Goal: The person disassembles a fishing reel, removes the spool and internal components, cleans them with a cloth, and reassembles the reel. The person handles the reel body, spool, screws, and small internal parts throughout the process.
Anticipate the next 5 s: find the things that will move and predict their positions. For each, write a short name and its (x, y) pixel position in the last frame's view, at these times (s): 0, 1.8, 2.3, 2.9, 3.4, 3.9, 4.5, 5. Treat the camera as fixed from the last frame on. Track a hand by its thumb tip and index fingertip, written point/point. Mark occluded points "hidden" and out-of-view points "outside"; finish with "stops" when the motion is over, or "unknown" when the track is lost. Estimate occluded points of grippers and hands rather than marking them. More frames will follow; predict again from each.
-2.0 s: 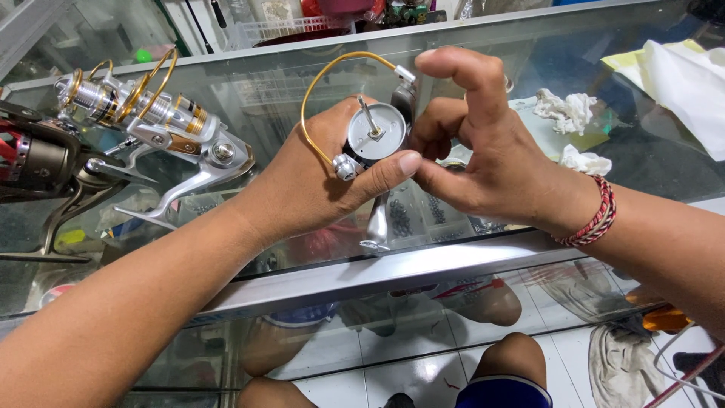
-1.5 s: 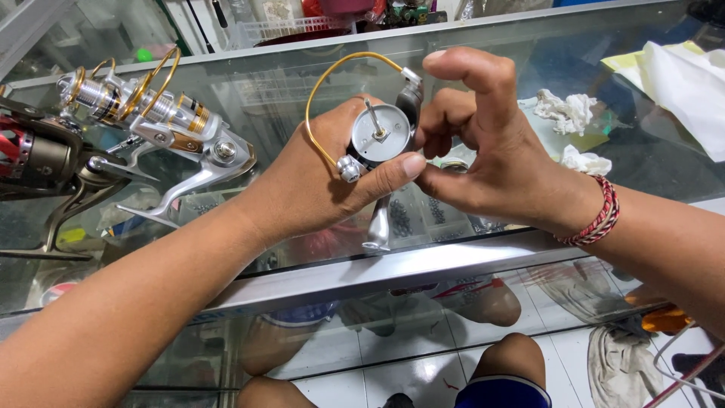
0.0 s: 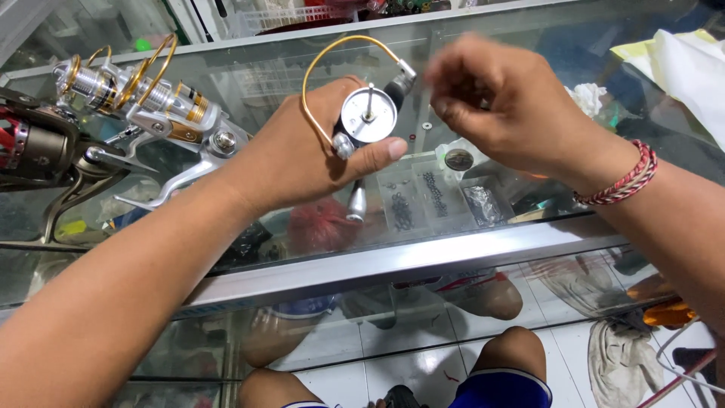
small silver spinning reel with gold bail and black handle knob: (365, 125) (375, 136) (366, 125) (365, 129) (371, 127) (368, 117) stops
left hand: (401, 147)/(373, 119) (366, 168)/(353, 105) outside/(408, 384) (353, 229)/(374, 190) (385, 161)/(390, 98) (379, 149)/(366, 94) (371, 145)/(367, 101) (373, 146)/(368, 98)
right hand: (438, 107)/(432, 81) (415, 96)/(391, 98) (407, 89)/(394, 91) (406, 96)/(401, 87) (414, 90)/(407, 84) (439, 130)/(428, 131) (443, 122)/(447, 129) (442, 122)/(451, 131)

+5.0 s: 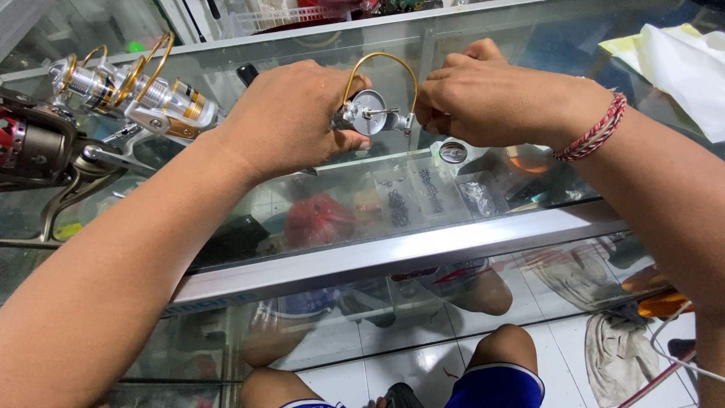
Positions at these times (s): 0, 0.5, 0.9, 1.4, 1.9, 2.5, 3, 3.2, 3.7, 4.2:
small silver washer: hidden hidden hidden (404, 110) (406, 115) (406, 108) (406, 102) (405, 107) (400, 116) (392, 120)
left hand: (365, 145)/(360, 97) (364, 146)/(358, 100) (364, 147)/(356, 106) (363, 149)/(361, 102) (364, 152)/(362, 106) (363, 151)/(361, 104) (362, 149)/(357, 115) (363, 150)/(356, 114) (363, 151)/(354, 118) (362, 152)/(351, 119)
right hand: (434, 121)/(443, 130) (439, 120)/(437, 126) (431, 80)/(430, 72) (407, 118)/(403, 103) (407, 121)/(412, 117) (412, 93)/(410, 101) (408, 116)/(396, 97) (405, 120)/(395, 105) (400, 121)/(392, 110) (399, 124)/(392, 116)

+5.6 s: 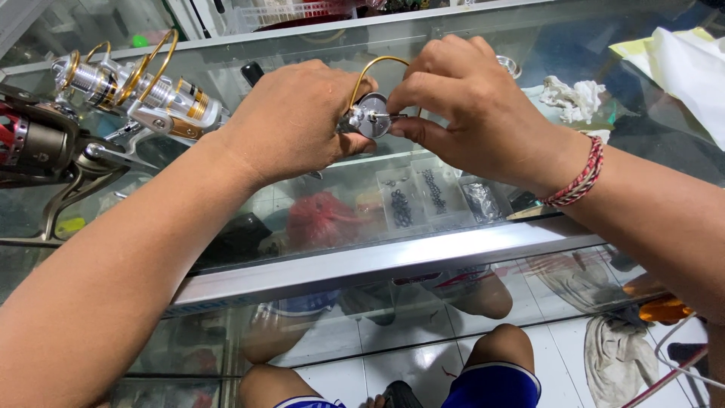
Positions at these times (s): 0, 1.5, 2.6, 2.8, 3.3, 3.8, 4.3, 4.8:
small red washer: hidden hidden hidden hidden (405, 106) (394, 109) (389, 110) (382, 110)
left hand: (364, 142)/(356, 116) (368, 143)/(361, 92) (368, 143)/(361, 87) (368, 142)/(354, 102) (368, 144)/(356, 100) (368, 143)/(358, 101) (367, 142)/(356, 105) (364, 140)/(354, 107)
right hand: (388, 127)/(391, 111) (414, 134)/(427, 137) (434, 132)/(422, 134) (438, 130)/(434, 135) (403, 107)/(407, 106) (403, 103)/(401, 108) (410, 105)/(400, 104) (409, 108)/(396, 112)

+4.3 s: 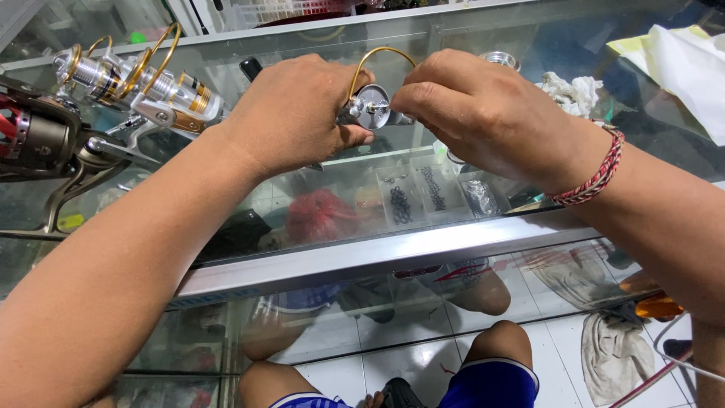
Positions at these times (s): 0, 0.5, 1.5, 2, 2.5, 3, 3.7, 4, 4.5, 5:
small silver spinning reel with gold bail and black handle knob: (367, 108) (366, 109) (356, 106) (349, 108) (331, 96) stops
silver and gold reel spool: (501, 62) (501, 62) (501, 62) (462, 76) (465, 101) (421, 135) (406, 162) (403, 152) (395, 151) (398, 170)
small white tissue wad: (569, 93) (569, 93) (569, 93) (569, 93) (569, 93) (546, 77) (521, 61) (404, 113) (393, 178) (388, 131)
small red washer: (390, 107) (383, 107) (370, 107) (370, 107) hidden hidden hidden hidden hidden hidden
left hand: (367, 139)/(357, 102) (364, 137)/(355, 105) (354, 136)/(334, 99) (338, 137)/(347, 49) (415, 140)/(422, 47) (427, 186)/(428, 65) (429, 194)/(429, 173) (430, 180)/(425, 157) (403, 178)/(412, 171) (433, 197)/(431, 174)
right hand: (411, 102)/(401, 101) (410, 105)/(396, 109) (479, 36)/(496, 39) (443, 109)/(431, 55) (425, 143)/(465, 97) (459, 179)/(415, 137) (524, 63)/(526, 72) (418, 144)/(408, 128) (410, 199)/(397, 189) (418, 184)/(394, 164)

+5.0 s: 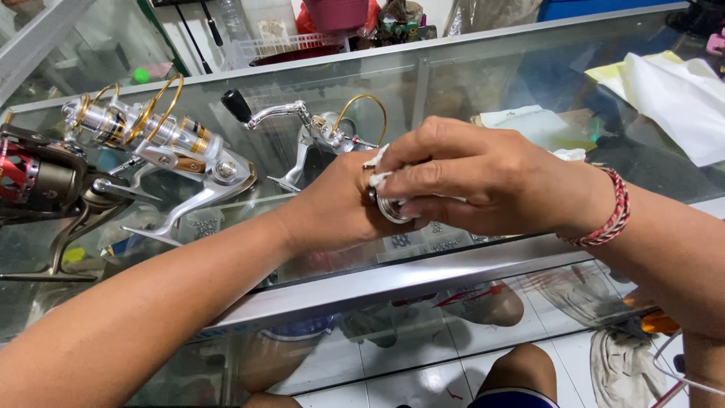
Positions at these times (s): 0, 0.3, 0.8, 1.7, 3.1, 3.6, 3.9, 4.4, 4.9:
small white tissue wad: (377, 168) (394, 155) (551, 173) (375, 214) (396, 183) (385, 199) (438, 180) (436, 186) (481, 128)
crumpled white tissue: (570, 156) (584, 170) (598, 185) (588, 167) stops
left hand: (426, 221)/(422, 199) (427, 224)/(423, 196) (431, 234)/(415, 217) (408, 208)/(407, 213) (423, 228)/(397, 219) (397, 220)/(394, 221) (431, 233)/(427, 213) (429, 231)/(424, 211) (430, 230)/(421, 215)
right hand: (409, 210)/(386, 193) (412, 170)/(396, 150) (551, 171)/(534, 170) (398, 239)/(390, 234) (414, 191)/(401, 189) (392, 235)/(386, 231) (462, 199)/(447, 186) (448, 188)/(441, 181) (462, 142)/(452, 110)

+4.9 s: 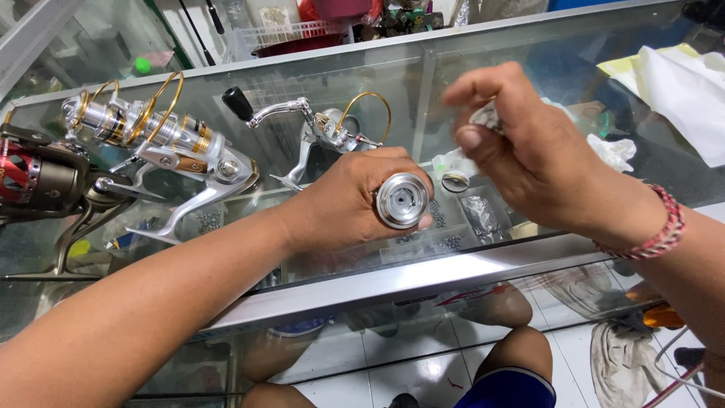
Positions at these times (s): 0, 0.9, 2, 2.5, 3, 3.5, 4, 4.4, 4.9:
small white tissue wad: (487, 117) (449, 159) hidden hidden hidden hidden hidden hidden (435, 142)
left hand: (432, 224)/(422, 208) (432, 220)/(417, 200) (432, 216)/(427, 195) (433, 214)/(427, 196) (438, 227)/(437, 203) (432, 214)/(410, 204) (410, 211)/(428, 207) (431, 225)/(424, 211) (430, 217)/(429, 197)
right hand: (466, 131)/(456, 98) (455, 179)/(422, 164) (450, 199)/(406, 182) (449, 198)/(403, 182) (461, 215)/(413, 192) (421, 169)/(400, 170) (417, 249)/(389, 231) (442, 195)/(427, 192) (450, 148)/(401, 163)

